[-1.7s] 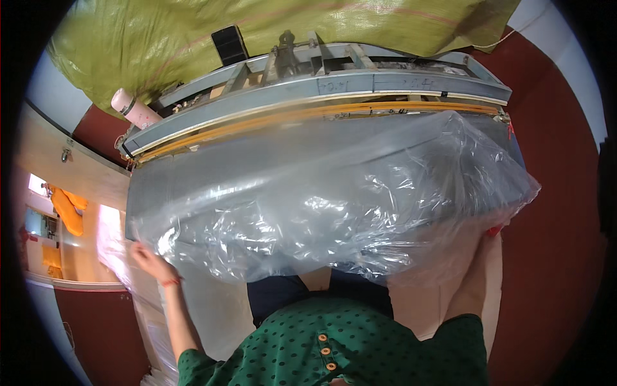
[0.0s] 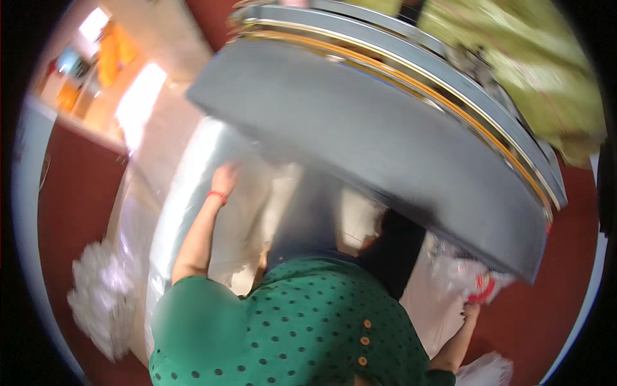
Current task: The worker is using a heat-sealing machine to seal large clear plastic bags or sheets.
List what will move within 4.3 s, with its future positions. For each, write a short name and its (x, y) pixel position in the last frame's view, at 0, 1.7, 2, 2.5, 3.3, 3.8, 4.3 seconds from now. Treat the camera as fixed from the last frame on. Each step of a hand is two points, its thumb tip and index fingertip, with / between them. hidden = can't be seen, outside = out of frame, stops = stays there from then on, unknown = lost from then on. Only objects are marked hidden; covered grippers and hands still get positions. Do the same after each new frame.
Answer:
long clear plastic sheet: (246, 188) (290, 197) (349, 225) (379, 144) (412, 179) (329, 162) (321, 141)
large roll of clear plastic film: (183, 222) (183, 222) (183, 222) (183, 222) (183, 222) (183, 222) (192, 263)
left hand: (242, 172)/(242, 166) (241, 102)/(249, 100) (304, 220)/(303, 212) (187, 18)/(182, 19) (215, 75)/(212, 63) (191, 117)/(186, 107) (162, 282)/(161, 282)
right hand: (472, 311)/(471, 313) (381, 254)/(380, 250) (518, 295)/(520, 287) (525, 249)/(522, 247) (516, 239)/(527, 237) (514, 208)/(522, 201) (492, 138)/(500, 124)

